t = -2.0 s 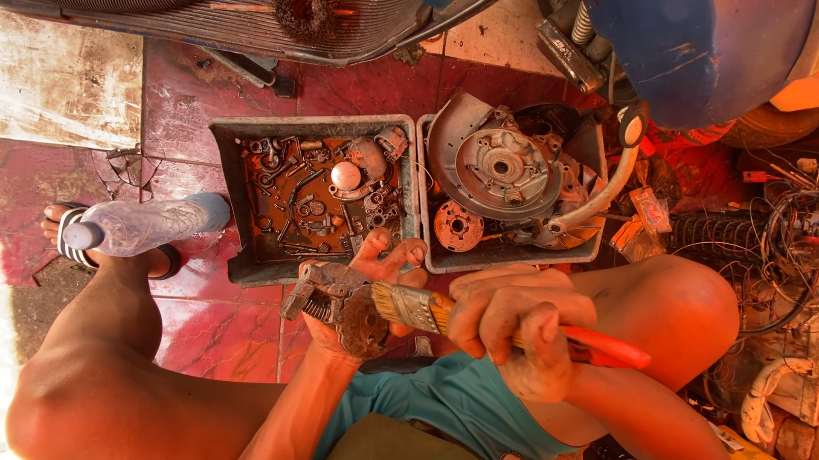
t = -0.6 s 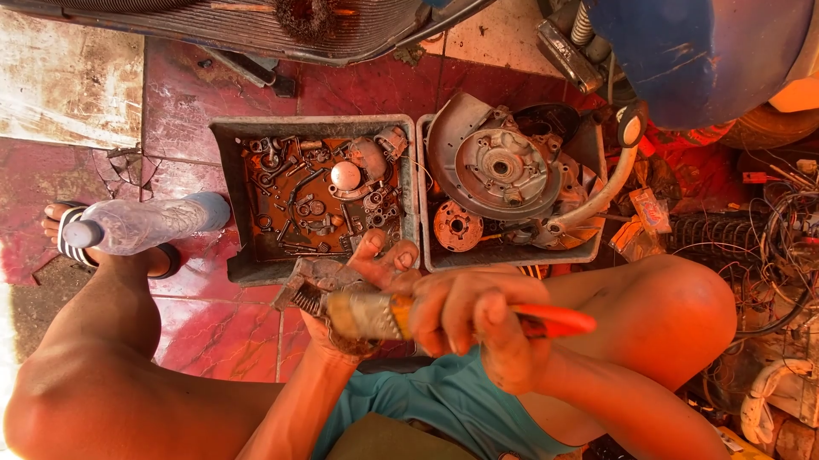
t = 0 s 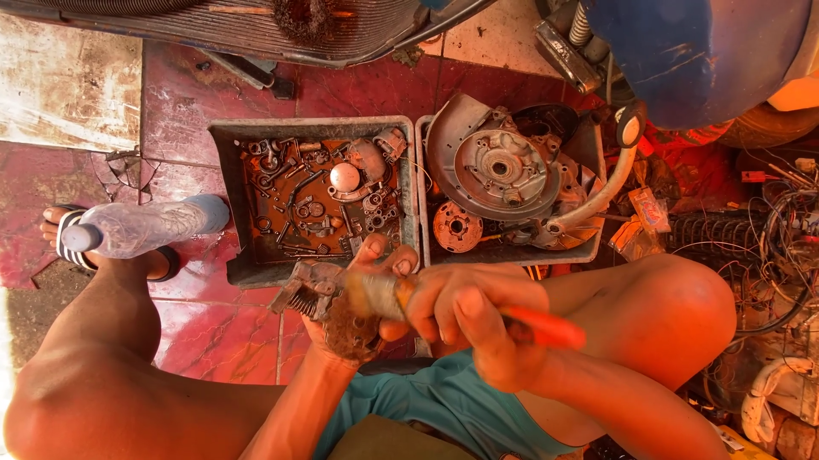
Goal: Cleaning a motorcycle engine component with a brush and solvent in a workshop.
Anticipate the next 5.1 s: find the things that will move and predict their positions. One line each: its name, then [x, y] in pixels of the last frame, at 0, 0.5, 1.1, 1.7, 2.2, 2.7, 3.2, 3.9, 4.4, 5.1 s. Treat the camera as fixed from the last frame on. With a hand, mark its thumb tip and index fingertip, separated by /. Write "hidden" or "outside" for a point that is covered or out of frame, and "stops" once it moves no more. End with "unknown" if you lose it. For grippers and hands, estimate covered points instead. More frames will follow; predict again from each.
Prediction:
paintbrush with red-tipped yellow handle: [461, 312] [456, 313] [501, 326] [504, 323] [467, 325] [475, 295] [473, 306] [480, 296] [468, 296] [397, 330]
metal engine housing with spring: [331, 307] [325, 306] [317, 296] [318, 289] [332, 291] [354, 301] [349, 294] [355, 296] [358, 300] [378, 277]
left hand: [367, 331]/[373, 250] [358, 324]/[365, 246] [284, 265]/[346, 239] [287, 259]/[339, 235] [302, 255]/[359, 257] [332, 265]/[382, 270] [335, 256]/[370, 274] [328, 254]/[372, 275] [339, 253]/[385, 261] [350, 259]/[376, 249]
right hand: [462, 292]/[458, 340] [457, 305]/[453, 344] [509, 315]/[494, 357] [494, 303]/[504, 351] [484, 307]/[470, 354] [487, 244]/[480, 319] [497, 260]/[492, 320] [521, 245]/[489, 310] [504, 241]/[477, 310] [376, 328]/[390, 350]

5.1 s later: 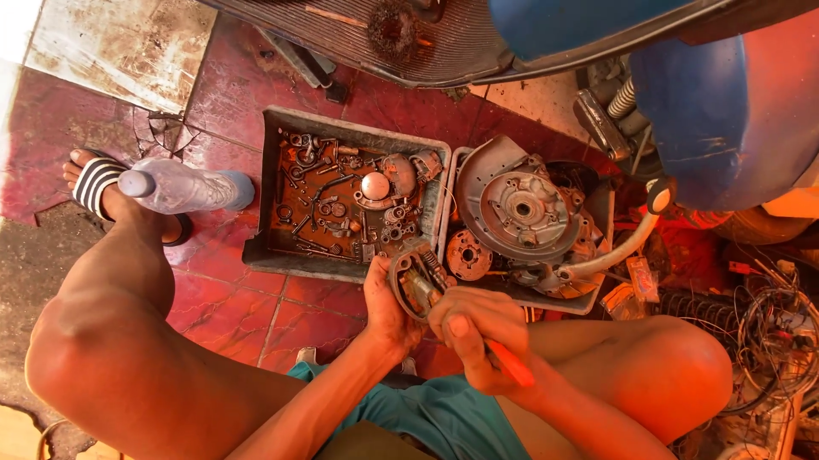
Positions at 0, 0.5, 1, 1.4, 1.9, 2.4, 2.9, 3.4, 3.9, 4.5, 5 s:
paintbrush with red-tipped yellow handle: [463, 327] [469, 291] [475, 308] [469, 321] [474, 322] [477, 318] [467, 307] [446, 314] [506, 296] [482, 292] [456, 322]
metal engine housing with spring: [416, 280] [414, 286] [410, 272] [404, 268] [409, 271] [412, 272] [413, 275] [413, 272] [412, 276] [415, 284] [418, 280]
left hand: [393, 257]/[420, 253] [392, 258]/[407, 267] [389, 251]/[409, 248] [383, 247]/[405, 232] [385, 246]/[403, 242] [386, 248]/[414, 243] [385, 255]/[411, 242] [389, 245]/[412, 255] [383, 241]/[404, 256] [395, 247]/[422, 258] [392, 260]/[412, 266]
right hand: [447, 321]/[449, 345] [472, 255]/[461, 310] [486, 283]/[480, 324] [458, 318]/[466, 343] [456, 318]/[468, 344] [465, 318]/[466, 339] [453, 295]/[457, 328] [426, 292]/[423, 325] [529, 274]/[500, 314] [476, 253]/[466, 309] [428, 290]/[432, 332]

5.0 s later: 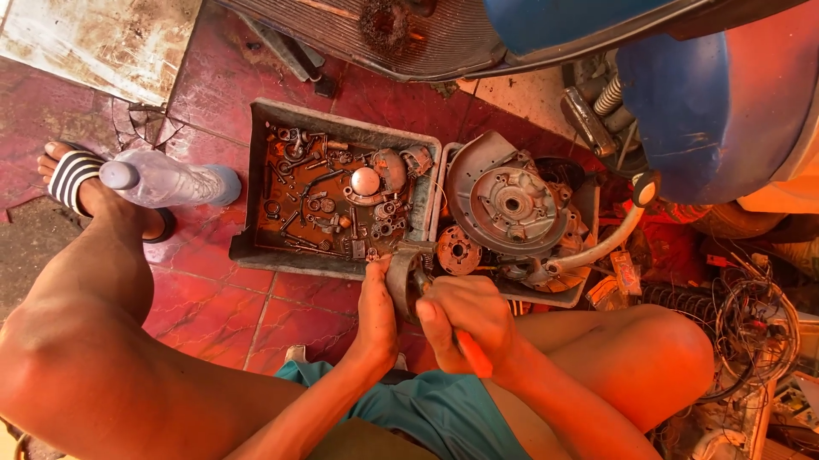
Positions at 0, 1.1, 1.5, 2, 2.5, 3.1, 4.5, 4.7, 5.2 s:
paintbrush with red-tipped yellow handle: [450, 322] [472, 307] [463, 306] [462, 277] [452, 303] [480, 280] [482, 286] [472, 296] [468, 304]
left hand: [381, 259]/[401, 264] [376, 252]/[388, 274] [375, 253]/[397, 271] [363, 245]/[384, 262] [361, 242]/[383, 257] [377, 245]/[390, 269] [370, 242]/[388, 254] [378, 245]/[394, 264] [380, 248]/[398, 270]
right hand: [422, 290]/[426, 332] [472, 271]/[459, 326] [443, 277]/[442, 335] [470, 235]/[458, 288] [434, 306]/[426, 312] [478, 246]/[463, 297] [480, 250]/[480, 304] [460, 263]/[447, 310] [463, 265]/[456, 326]

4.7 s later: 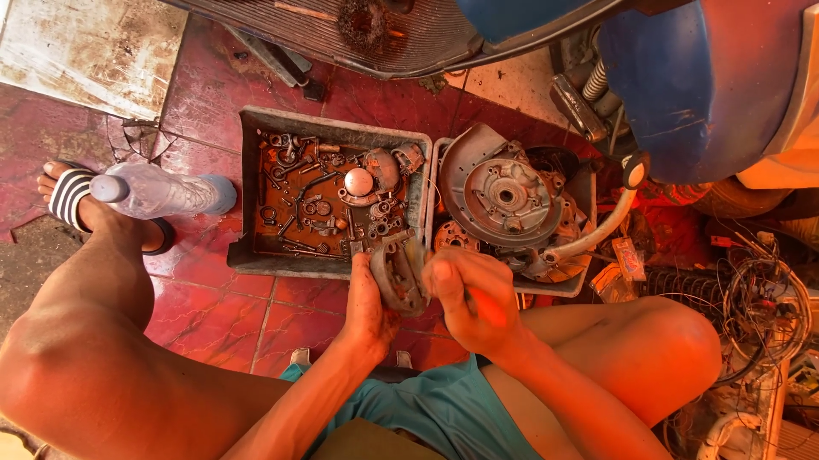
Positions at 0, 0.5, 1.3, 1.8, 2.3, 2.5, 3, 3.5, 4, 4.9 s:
paintbrush with red-tipped yellow handle: [458, 284] [455, 292] [463, 285] [454, 274] [432, 296] [431, 297] [494, 291] [499, 287] [493, 280] [451, 291]
left hand: [370, 240]/[387, 259] [372, 243]/[392, 264] [361, 249]/[387, 258] [364, 246]/[386, 269] [362, 260]/[382, 265] [374, 259]/[393, 265] [366, 248]/[388, 259] [372, 246]/[392, 265] [380, 247]/[402, 255] [367, 234]/[396, 236]
right hand: [443, 250]/[435, 299] [447, 253]/[445, 315] [459, 257]/[451, 309] [452, 233]/[449, 288] [412, 270]/[402, 306] [401, 279]/[403, 307] [492, 270]/[476, 309] [474, 254]/[469, 291] [494, 256]/[482, 293] [401, 292]/[417, 254]

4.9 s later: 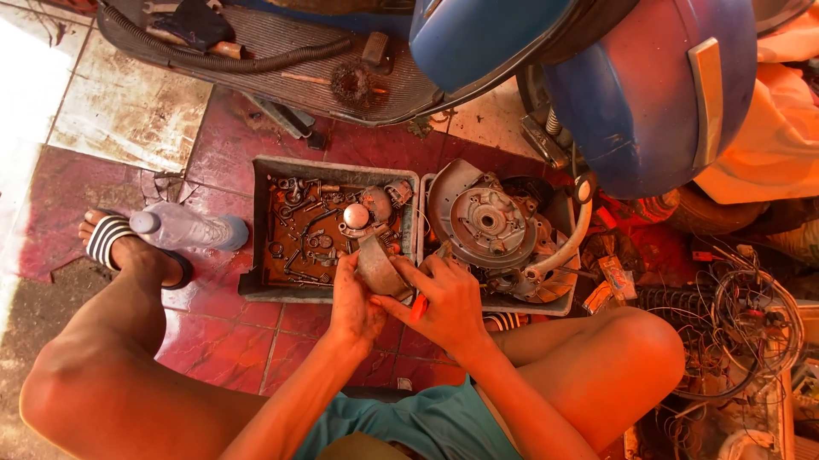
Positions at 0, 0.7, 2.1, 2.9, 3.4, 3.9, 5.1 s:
paintbrush with red-tipped yellow handle: [425, 291] [423, 277] [428, 285] [414, 317] [421, 309] [433, 314] [472, 291]
metal engine housing with spring: [380, 267] [370, 262] [372, 264] [373, 267] [369, 271] [374, 274] [398, 289]
left hand: [352, 246]/[379, 248] [326, 242]/[379, 230] [353, 232]/[352, 274] [340, 233]/[368, 254] [330, 240]/[369, 243] [334, 241]/[377, 247] [385, 255]/[392, 289]
right hand: [381, 294]/[393, 259] [377, 285]/[390, 273] [411, 278]/[400, 262] [392, 308]/[376, 289] [400, 295]/[388, 276] [411, 297]/[402, 282] [453, 270]/[439, 259]

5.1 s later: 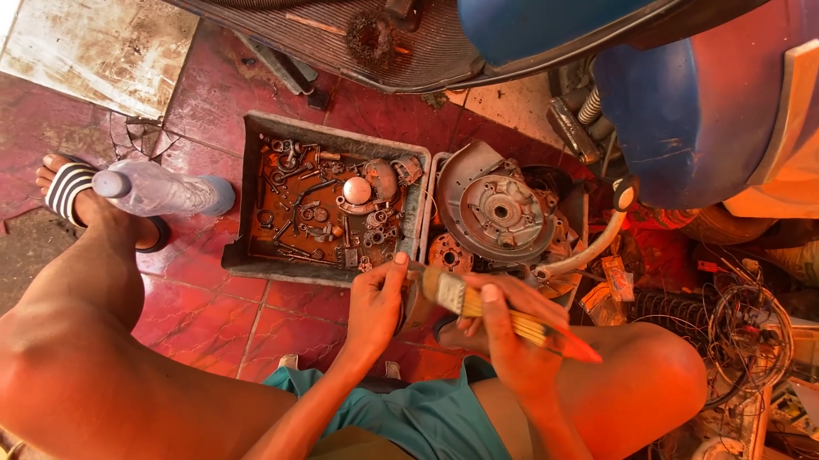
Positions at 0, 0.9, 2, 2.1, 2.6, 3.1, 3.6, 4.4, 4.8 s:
paintbrush with red-tipped yellow handle: [505, 317] [464, 314] [474, 305] [468, 308] [469, 311] [501, 305] [504, 307] [490, 339] [493, 335]
left hand: [402, 260]/[406, 296] [402, 255]/[426, 265] [401, 259]/[426, 263] [402, 259]/[426, 267] [400, 263]/[426, 263] [385, 254]/[415, 278] [383, 269]/[401, 260] [380, 268]/[399, 261] [389, 274]/[404, 265]
right hand: [486, 292]/[469, 277] [432, 295]/[427, 283] [454, 278]/[445, 276] [446, 289]/[437, 288] [445, 289]/[436, 282] [479, 277]/[461, 274] [486, 278]/[467, 271] [463, 311]/[454, 303] [472, 303]/[461, 295]

